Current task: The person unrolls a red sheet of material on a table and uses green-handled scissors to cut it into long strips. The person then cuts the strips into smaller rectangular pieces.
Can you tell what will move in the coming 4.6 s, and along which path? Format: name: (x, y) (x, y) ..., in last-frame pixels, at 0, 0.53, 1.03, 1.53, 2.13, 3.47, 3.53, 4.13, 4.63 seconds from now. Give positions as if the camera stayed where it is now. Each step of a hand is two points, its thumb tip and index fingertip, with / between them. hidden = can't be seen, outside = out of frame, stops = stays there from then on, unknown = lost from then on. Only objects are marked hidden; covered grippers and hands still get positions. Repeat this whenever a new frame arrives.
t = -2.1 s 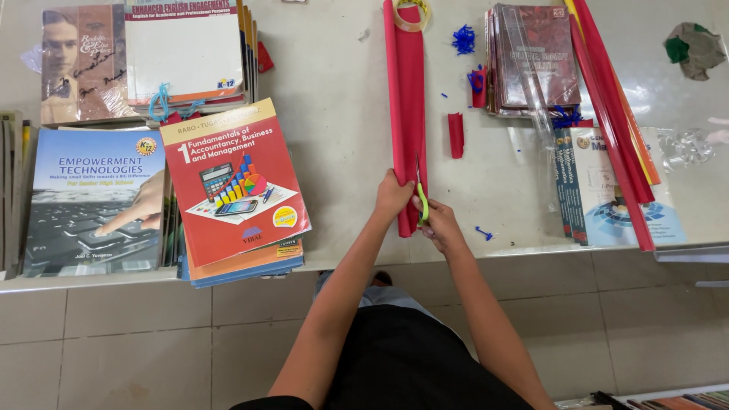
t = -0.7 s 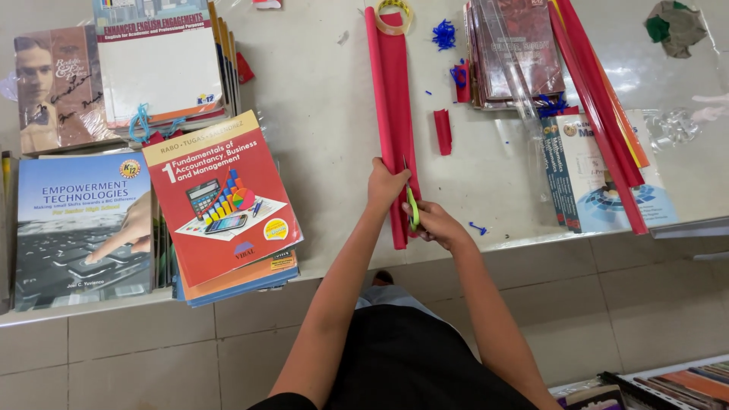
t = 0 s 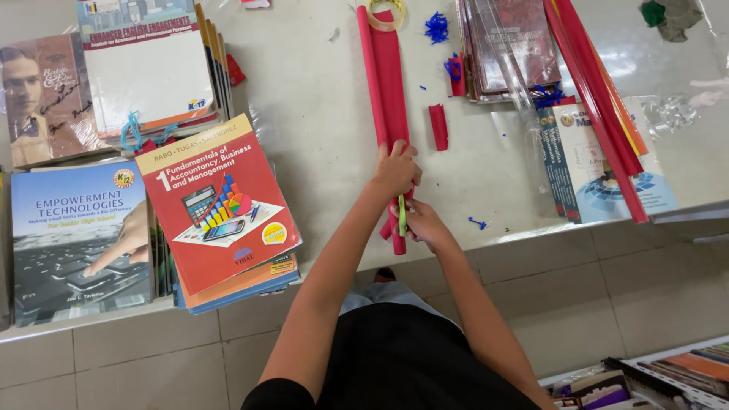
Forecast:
left hand: (406, 182)/(414, 184) (398, 203)/(408, 197) (413, 201)/(417, 192) (429, 203)/(419, 200) (387, 179)/(365, 162) (378, 171)/(375, 164) (377, 171)/(374, 164) (378, 172)/(378, 175) (384, 172)/(384, 172)
right hand: (393, 206)/(393, 211) (386, 208)/(387, 217) (393, 207)/(394, 213) (381, 213)/(383, 213) (384, 226)/(391, 212) (396, 212)/(398, 222) (395, 213)/(397, 223) (395, 204)/(392, 214) (392, 206)/(394, 217)

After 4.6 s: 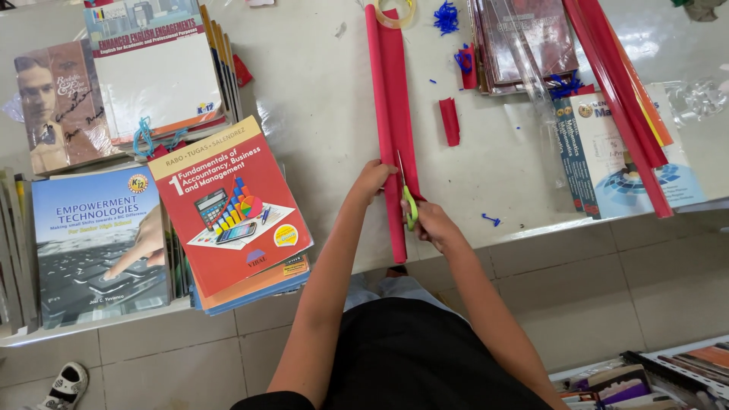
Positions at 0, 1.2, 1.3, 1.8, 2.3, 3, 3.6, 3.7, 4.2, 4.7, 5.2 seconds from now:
green-handled scissors: (407, 192) (410, 185) (410, 184) (410, 183) (411, 180) (411, 199) (408, 196) (407, 192) (406, 214) (464, 245) (460, 159)
left hand: (394, 168)/(394, 168) (398, 168)/(401, 168) (398, 168)/(400, 168) (399, 174)/(402, 173) (399, 177)/(404, 175) (412, 195)/(418, 191) (430, 210)/(428, 194) (439, 193)/(440, 176) (396, 151)/(389, 150) (398, 154)/(386, 149) (401, 151)/(387, 144)
right hand: (403, 203)/(405, 213) (408, 196)/(412, 207) (408, 196)/(411, 208) (408, 195)/(415, 206) (408, 191)/(412, 201) (404, 195)/(409, 204) (402, 197)/(409, 207) (403, 196)/(407, 206) (409, 224)/(404, 231) (474, 265)/(468, 255) (460, 178)/(469, 175)

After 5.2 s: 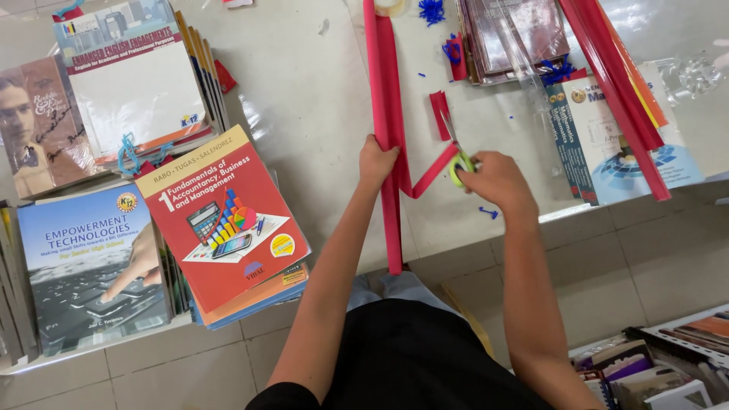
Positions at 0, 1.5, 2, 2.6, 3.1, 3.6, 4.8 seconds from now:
red paper roll: (388, 134) (392, 139) (393, 140) (398, 140) (402, 141) (397, 130) (394, 132)
green-handled scissors: (458, 155) (424, 174) (427, 179) (424, 175) (418, 173) (411, 172) (409, 167)
left hand: (396, 148)/(382, 142) (394, 145)/(393, 141) (395, 146)/(394, 143) (399, 145)/(397, 145) (406, 149)/(407, 153) (400, 147)/(392, 145) (396, 145)/(392, 140)
right hand: (459, 175)/(467, 171) (429, 179)/(419, 197) (432, 183)/(431, 205) (429, 179)/(420, 197) (419, 176)/(419, 198) (409, 181)/(411, 198) (407, 179)/(403, 188)

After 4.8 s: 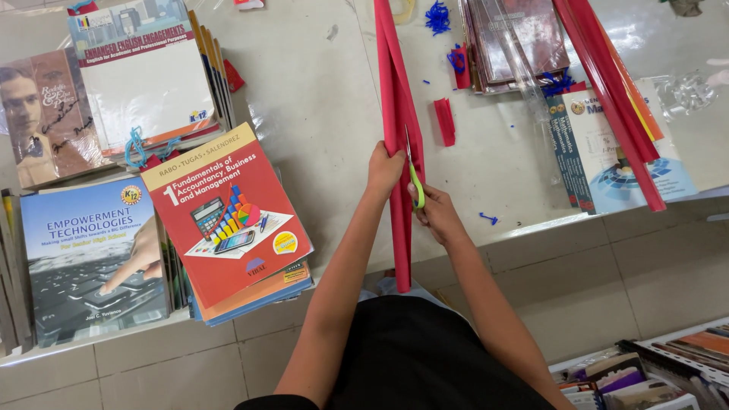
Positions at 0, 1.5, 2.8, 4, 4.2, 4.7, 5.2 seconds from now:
red paper roll: (399, 139) (405, 139) (401, 158) (393, 157) (398, 148) (387, 173) (386, 169)
green-handled scissors: (412, 173) (417, 155) (416, 167) (438, 191) (453, 170) (436, 160) (425, 170)
left hand: (400, 151)/(396, 146) (414, 127)/(395, 123) (406, 143)/(397, 137) (407, 140)/(386, 145) (410, 145)/(386, 142) (391, 156)/(386, 160) (385, 158)/(383, 157)
right hand: (410, 185)/(406, 194) (416, 167)/(412, 176) (411, 172)/(412, 186) (447, 200)/(424, 211) (443, 188)/(430, 177) (411, 170)/(420, 153) (409, 188)/(409, 181)

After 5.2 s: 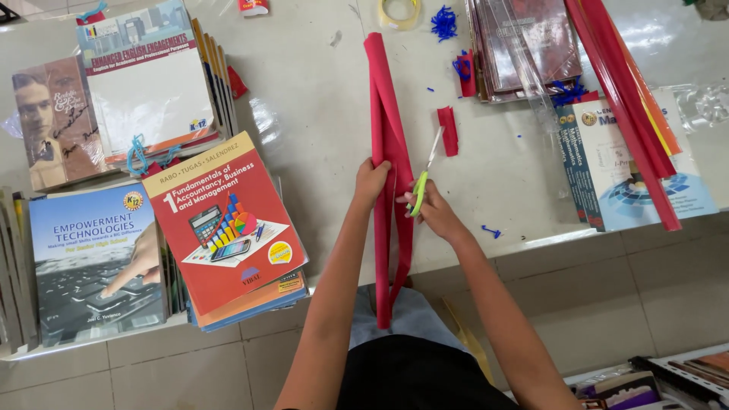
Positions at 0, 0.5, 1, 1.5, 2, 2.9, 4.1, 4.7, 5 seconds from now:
red paper roll: (387, 173) (382, 173) (386, 175) (383, 184) (389, 171) (399, 155) (407, 158) (407, 173) (410, 190)
green-handled scissors: (425, 175) (414, 202) (404, 128) (407, 105) (423, 87) (404, 33) (400, 57) (418, 112) (429, 127)
roll of clear tape: (399, 10) (399, 10) (399, 10) (399, 10) (399, 10) (399, 10) (411, 43) (422, 57) (422, 57)
left hand: (387, 162)/(385, 161) (386, 152)/(382, 160) (390, 161)/(382, 165) (380, 157)/(366, 153) (389, 150)/(396, 124) (405, 111)/(405, 90) (411, 99)/(401, 75) (406, 151)/(389, 126) (404, 160)/(391, 145)
right hand: (408, 193)/(409, 186) (408, 213)/(407, 220) (394, 154)/(408, 122) (400, 131)/(413, 102) (408, 105)/(427, 83) (411, 57)/(416, 24) (417, 72)/(410, 45) (406, 127)/(419, 119) (419, 140)/(427, 135)

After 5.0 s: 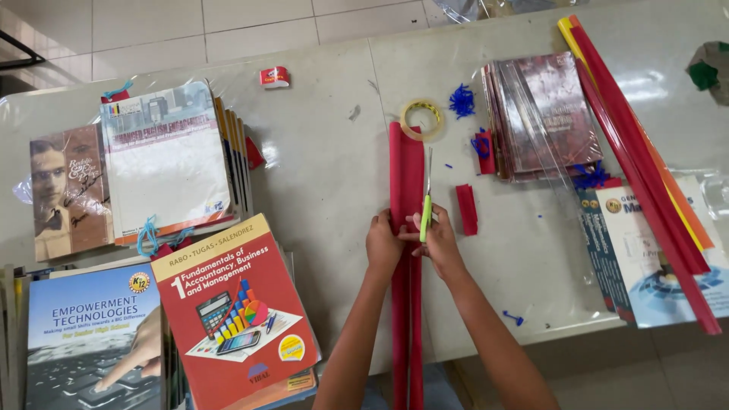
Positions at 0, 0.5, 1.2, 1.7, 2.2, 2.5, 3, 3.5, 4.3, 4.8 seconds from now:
green-handled scissors: (427, 199) (425, 267) (423, 282) (419, 278) (411, 273) (410, 267) (407, 259) (408, 258) (410, 242) (409, 237)
left hand: (401, 226)/(388, 210) (390, 223)/(383, 209) (398, 234)/(387, 215) (395, 230)/(383, 211) (397, 232)/(382, 210) (399, 231)/(387, 223) (398, 231)/(391, 228) stops
right hand: (417, 214)/(426, 204) (414, 291)/(417, 279) (425, 290)/(414, 302) (423, 286)/(412, 295) (413, 281)/(408, 299) (407, 275)/(403, 276) (404, 266)/(401, 271) (403, 268)/(402, 271) (406, 249)/(405, 254) (405, 245)/(404, 249)

